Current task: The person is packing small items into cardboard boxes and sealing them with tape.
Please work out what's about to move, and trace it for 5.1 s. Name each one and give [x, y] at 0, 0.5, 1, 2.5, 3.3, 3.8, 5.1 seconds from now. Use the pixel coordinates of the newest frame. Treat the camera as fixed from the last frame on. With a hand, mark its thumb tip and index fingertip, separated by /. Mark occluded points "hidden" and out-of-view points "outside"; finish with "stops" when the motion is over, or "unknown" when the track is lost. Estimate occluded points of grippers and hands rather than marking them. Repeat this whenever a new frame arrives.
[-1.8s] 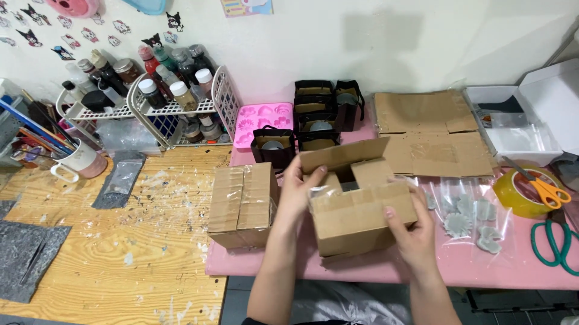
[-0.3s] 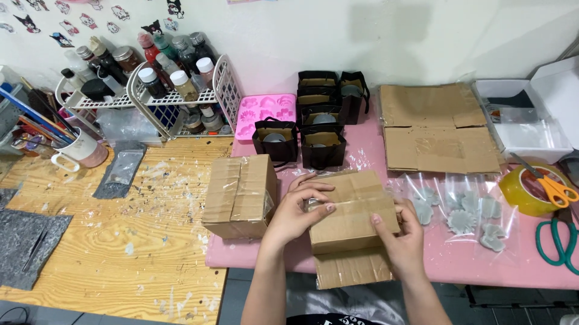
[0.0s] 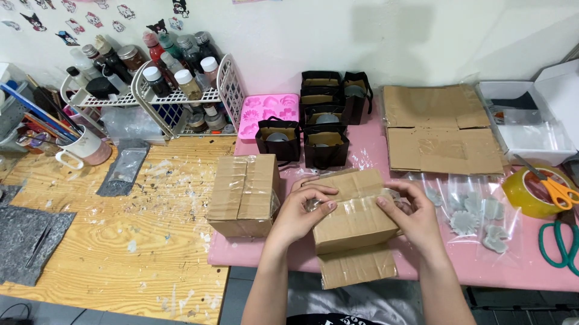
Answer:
left hand: [335, 207]/[330, 205] [334, 206]/[321, 200] [313, 192]/[307, 181] [341, 194]/[301, 180] [331, 195]/[300, 167] [332, 198]/[306, 204] [344, 192]/[317, 158]
right hand: [383, 199]/[391, 184] [381, 196]/[383, 193] [389, 190]/[389, 190] [353, 193]/[392, 184] [380, 191]/[382, 168] [369, 192]/[396, 194] [387, 188]/[390, 192]

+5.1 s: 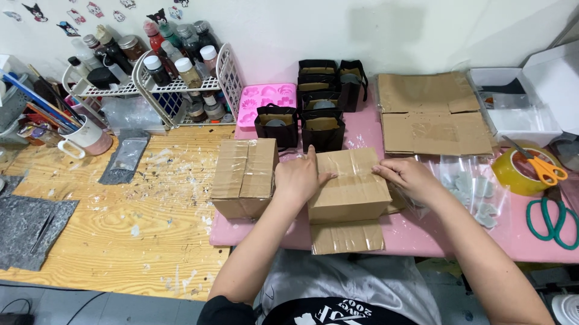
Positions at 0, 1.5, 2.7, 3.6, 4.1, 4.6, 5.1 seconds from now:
cardboard box: [348, 190] [344, 192] [347, 190] [363, 186] [347, 180] [342, 190] [346, 190]
left hand: [335, 176]/[309, 144] [319, 184]/[301, 164] [308, 205]/[284, 182] [307, 196]/[305, 176] [349, 227]/[347, 197] [350, 235]/[338, 218] [306, 218]/[310, 205]
right hand: [377, 172]/[381, 176] [364, 168]/[376, 169] [393, 209]/[397, 190] [364, 245]/[358, 235] [407, 219]/[415, 199] [370, 185]/[354, 154] [375, 180]/[384, 151]

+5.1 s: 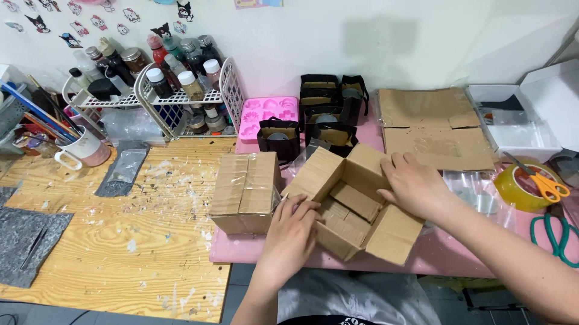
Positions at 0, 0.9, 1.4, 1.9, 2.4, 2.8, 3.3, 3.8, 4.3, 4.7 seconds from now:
cardboard box: [353, 203] [357, 223] [364, 184] [367, 194] [371, 193] [374, 195] [355, 193] [356, 193] [370, 191] [370, 192]
small black gift bag: [330, 138] [326, 140] [377, 91] [363, 174] [355, 194] [349, 197] [362, 185] stops
clear pouch with gray sunflower piece: [461, 215] [461, 215] [461, 215] [461, 215] [461, 215] [461, 215] [461, 215] [465, 198] [397, 168] [373, 195]
left hand: [313, 232]/[316, 218] [332, 251]/[314, 240] [344, 207]/[328, 176] [334, 193]/[335, 159] [331, 189]/[341, 165] [334, 188]/[339, 169] [315, 191]/[321, 170] [316, 189]/[323, 168] [334, 188]/[337, 169] [346, 187]/[340, 167]
right hand: [381, 193]/[389, 165] [347, 155]/[347, 136] [404, 113]/[413, 107] [358, 182]/[374, 185] [367, 180]/[380, 180] [360, 193]/[365, 190] [459, 201]/[460, 176] [464, 188]/[463, 175] [415, 150]/[414, 138] [399, 177]/[394, 164]

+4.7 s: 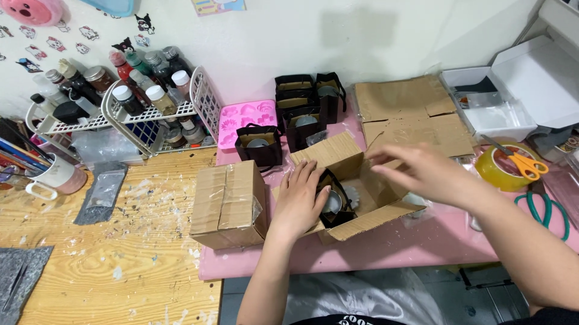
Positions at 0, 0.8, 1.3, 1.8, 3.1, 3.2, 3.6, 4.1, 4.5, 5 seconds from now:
cardboard box: [351, 191] [358, 183] [358, 181] [355, 180] [357, 178] [357, 178] [347, 184] stops
clear pouch with small gray piece: hidden hidden hidden [467, 127] [375, 181] [375, 181] [375, 181] hidden hidden hidden
left hand: [327, 189]/[319, 168] [372, 188]/[384, 180] [362, 188]/[370, 173] [355, 184]/[349, 176] [343, 203]/[339, 171] [328, 208]/[312, 175] [325, 238]/[259, 207] [338, 231]/[324, 192] [331, 231]/[335, 193] [329, 215]/[334, 197]
right hand: [376, 174]/[371, 161] [411, 176]/[418, 159] [409, 172]/[410, 166] [473, 111]/[480, 118] [425, 171]/[428, 148] [419, 182]/[414, 159] [432, 229]/[403, 180] [366, 238]/[362, 185] [368, 239]/[354, 196] [366, 218]/[357, 197]

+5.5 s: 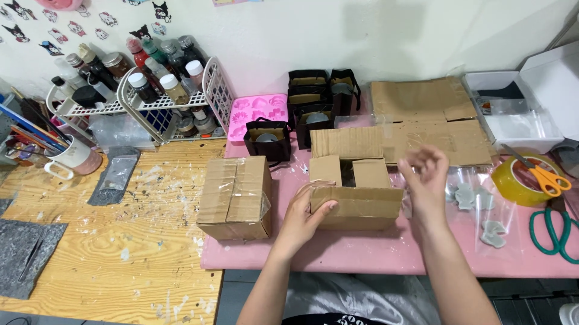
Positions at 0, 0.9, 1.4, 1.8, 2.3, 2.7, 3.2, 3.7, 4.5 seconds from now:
left hand: [334, 204]/[330, 187] [344, 194]/[329, 155] [352, 190]/[340, 161] [352, 195]/[343, 164] [359, 215]/[357, 178] [364, 217]/[361, 186] [381, 222]/[375, 185] [385, 225]/[379, 184] [386, 219]/[376, 185]
right hand: [399, 163]/[413, 151] [379, 179]/[372, 175] [380, 178]/[374, 175] [374, 193]/[363, 185] [379, 201]/[363, 188] [376, 213]/[384, 178] [396, 183]/[399, 182] [387, 185]/[388, 196] [387, 177]/[391, 188]

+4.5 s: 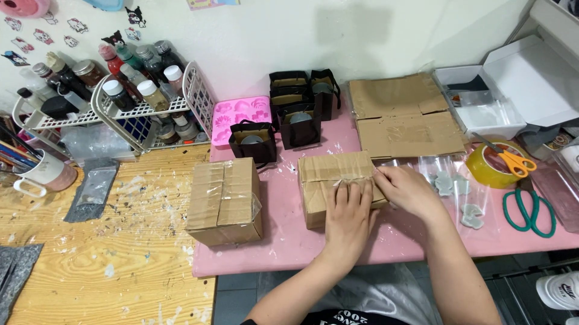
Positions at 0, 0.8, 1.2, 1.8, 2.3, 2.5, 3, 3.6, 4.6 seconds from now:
cardboard box: [339, 188] [338, 185] [337, 184] [331, 182] [329, 189] [327, 191] [324, 190] [302, 187] [281, 189]
left hand: [377, 212]/[365, 179] [371, 208]/[342, 177] [381, 212]/[356, 180] [353, 206]/[339, 180] [327, 209]/[333, 192] [323, 204]/[328, 183] [308, 202]/[314, 183] [257, 209]/[225, 193] [246, 206]/[229, 191]
right hand: [375, 172]/[379, 182] [370, 173]/[380, 191] [372, 174]/[381, 192] [371, 183]/[373, 196] [356, 216]/[352, 211] [344, 228]/[343, 220] [335, 224]/[331, 215] [308, 223]/[302, 215] [292, 223]/[292, 204]

